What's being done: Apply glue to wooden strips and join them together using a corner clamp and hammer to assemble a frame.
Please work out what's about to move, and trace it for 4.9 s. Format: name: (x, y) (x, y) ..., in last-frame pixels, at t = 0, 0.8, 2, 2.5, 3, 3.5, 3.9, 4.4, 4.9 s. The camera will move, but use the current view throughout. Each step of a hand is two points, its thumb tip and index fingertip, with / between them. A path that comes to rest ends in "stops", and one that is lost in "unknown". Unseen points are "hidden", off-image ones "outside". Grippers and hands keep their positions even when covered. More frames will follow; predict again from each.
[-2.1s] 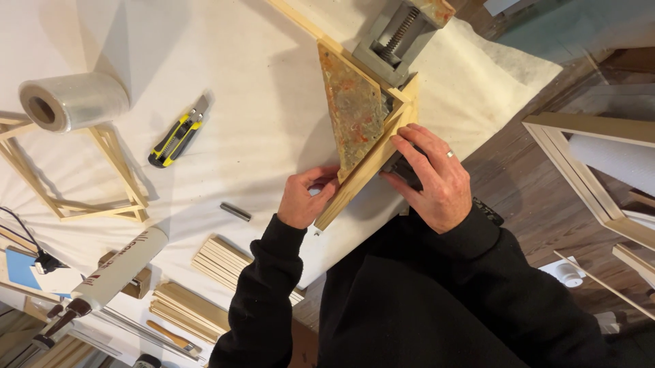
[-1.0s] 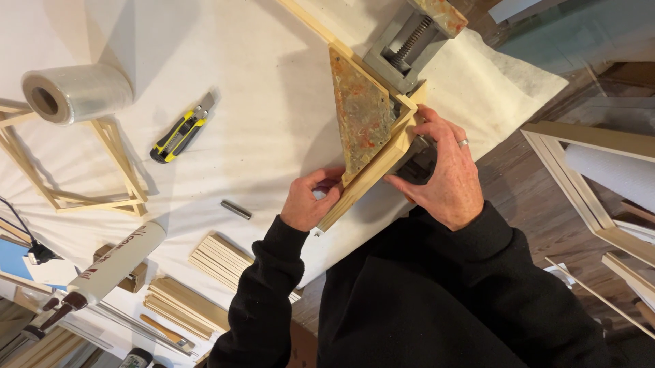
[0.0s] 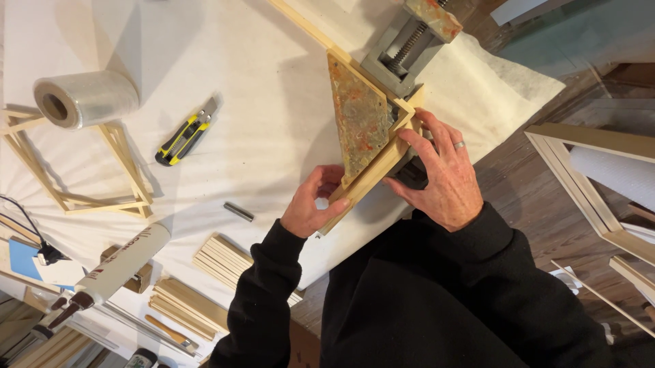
short mitered wooden strip: (366, 179) (372, 183) (415, 161) (412, 165) (408, 174) (403, 172) (404, 173) (409, 175) (354, 211)
black clamp screw handle: (486, 215) (486, 215) (486, 215) (486, 215) (477, 223) (479, 227) (473, 232) (471, 230) (469, 221)
left hand: (347, 203)/(343, 173) (354, 201)/(345, 169) (382, 177)/(407, 127) (382, 177)/(405, 128) (380, 180)/(401, 130) (379, 178)/(400, 129) (379, 177)/(401, 131) (378, 177)/(400, 130) (382, 174)/(393, 125)
right hand: (390, 184)/(401, 133) (390, 188)/(404, 142) (427, 157)/(428, 128) (451, 164)/(455, 146) (462, 227)/(462, 206) (468, 240)/(479, 216) (478, 233)/(466, 222) (479, 222)/(467, 242) (463, 230)/(465, 211)

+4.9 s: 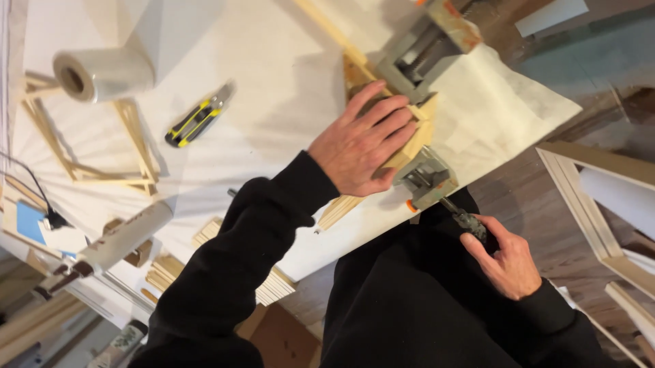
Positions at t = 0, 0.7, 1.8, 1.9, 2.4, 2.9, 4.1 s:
black clamp screw handle: (475, 229) (473, 234) (466, 247) (467, 247) (469, 225) (460, 222) (479, 223)
left hand: (393, 172)/(410, 123) (391, 173)/(413, 127) (432, 128)/(435, 106) (432, 131)/(423, 92) (419, 174)/(374, 119) (406, 194)/(384, 167) (502, 211)/(498, 208)
right hand: (467, 237)/(472, 218) (463, 239)/(467, 224) (451, 253)/(463, 232) (452, 251)/(466, 230) (452, 227)/(461, 230) (478, 211)/(486, 193) (469, 117)/(467, 103)

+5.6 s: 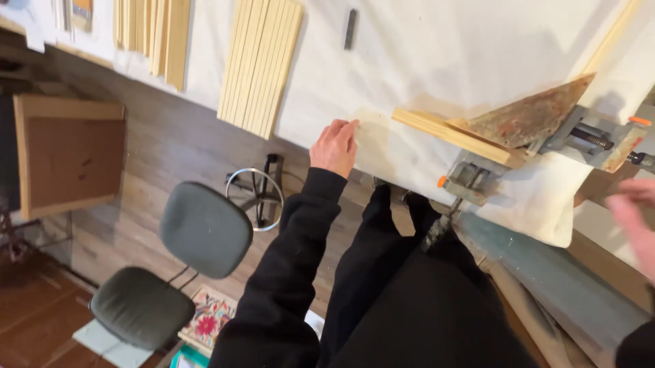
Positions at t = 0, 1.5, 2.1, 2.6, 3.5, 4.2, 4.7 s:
small metal V-nail: (354, 124) (415, 288) (405, 265) (397, 273) (396, 268) (407, 273) (402, 287)
left hand: (354, 134)/(357, 123) (391, 292)/(402, 282) (373, 283)/(390, 266) (388, 269)/(390, 256) (386, 268)/(391, 254) (393, 271)/(399, 262) (387, 281)/(397, 274)

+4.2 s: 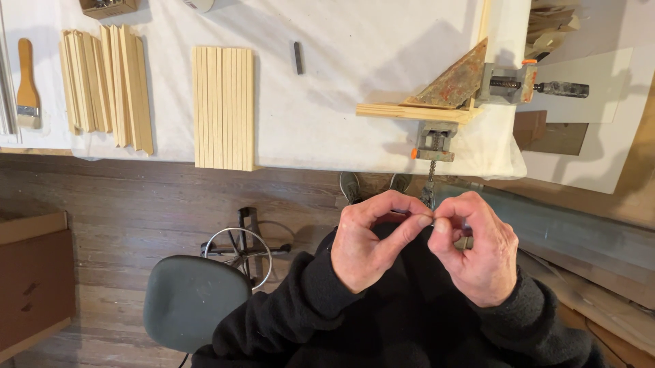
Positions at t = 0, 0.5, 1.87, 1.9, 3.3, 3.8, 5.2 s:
small metal V-nail: (433, 220) (436, 228) (431, 224) (431, 225) (438, 231) (444, 232) (443, 228)
left hand: (423, 221)/(424, 213) (423, 228)/(428, 220) (419, 225)/(419, 218) (419, 225)/(420, 217) (423, 227)/(431, 220) (433, 233)/(437, 223) (435, 231)/(434, 222)
right hand: (439, 217)/(446, 212) (449, 225)/(450, 213) (445, 221)/(443, 213) (444, 220)/(442, 213) (451, 226)/(455, 219) (449, 228)/(458, 228) (450, 230)/(456, 221)

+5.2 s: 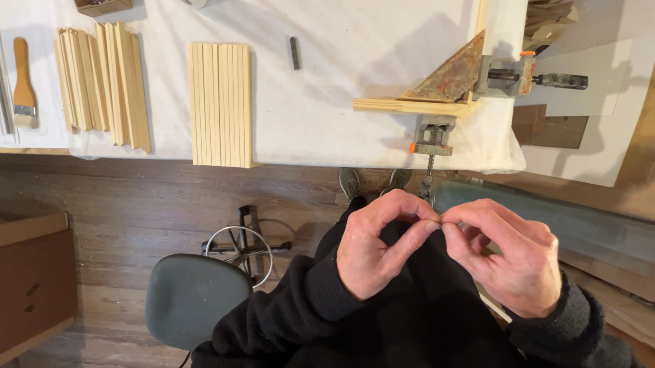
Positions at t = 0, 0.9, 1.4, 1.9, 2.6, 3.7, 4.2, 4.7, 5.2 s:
small metal V-nail: (440, 223) (437, 225) (443, 241) (450, 248) (449, 250) (455, 226) (507, 179) hidden hidden
left hand: (433, 226)/(431, 217) (422, 221)/(431, 217) (434, 235)/(443, 234) (438, 240)/(452, 241) (439, 242)/(450, 242) (442, 220)/(452, 218) (507, 180)/(512, 167) (480, 131)/(484, 124) (470, 118)/(472, 110)
right hand: (448, 225)/(453, 215) (449, 233)/(462, 221) (450, 243)/(455, 232) (470, 249)/(477, 247) (457, 249)/(463, 238) (471, 232)/(466, 222) (510, 183)/(506, 179) (561, 16)/(563, 2) (580, 14)/(589, 6)

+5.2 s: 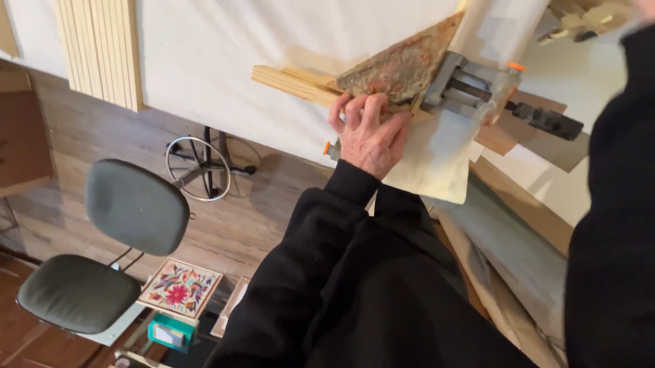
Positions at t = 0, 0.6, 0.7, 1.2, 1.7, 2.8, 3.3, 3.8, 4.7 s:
wooden-handled hammer: hidden (452, 67) (452, 70) (444, 74) (486, 123) (440, 194) (499, 248) (511, 261) (473, 196)
left hand: (406, 127)/(408, 119) (401, 119)/(398, 117) (402, 120)/(399, 116) (400, 125)/(398, 117) (400, 124)/(397, 122) (401, 129)/(398, 123) (397, 142)/(391, 77) (405, 120)/(405, 79) (398, 137)/(402, 81)
right hand: (617, 13)/(637, 3) (418, 117)/(439, 120) (419, 114)/(440, 118) (416, 114)/(435, 113) (462, 195)/(475, 184) (438, 254)/(457, 226) (467, 308)/(485, 287) (462, 320)/(464, 314) (440, 257)/(450, 256)

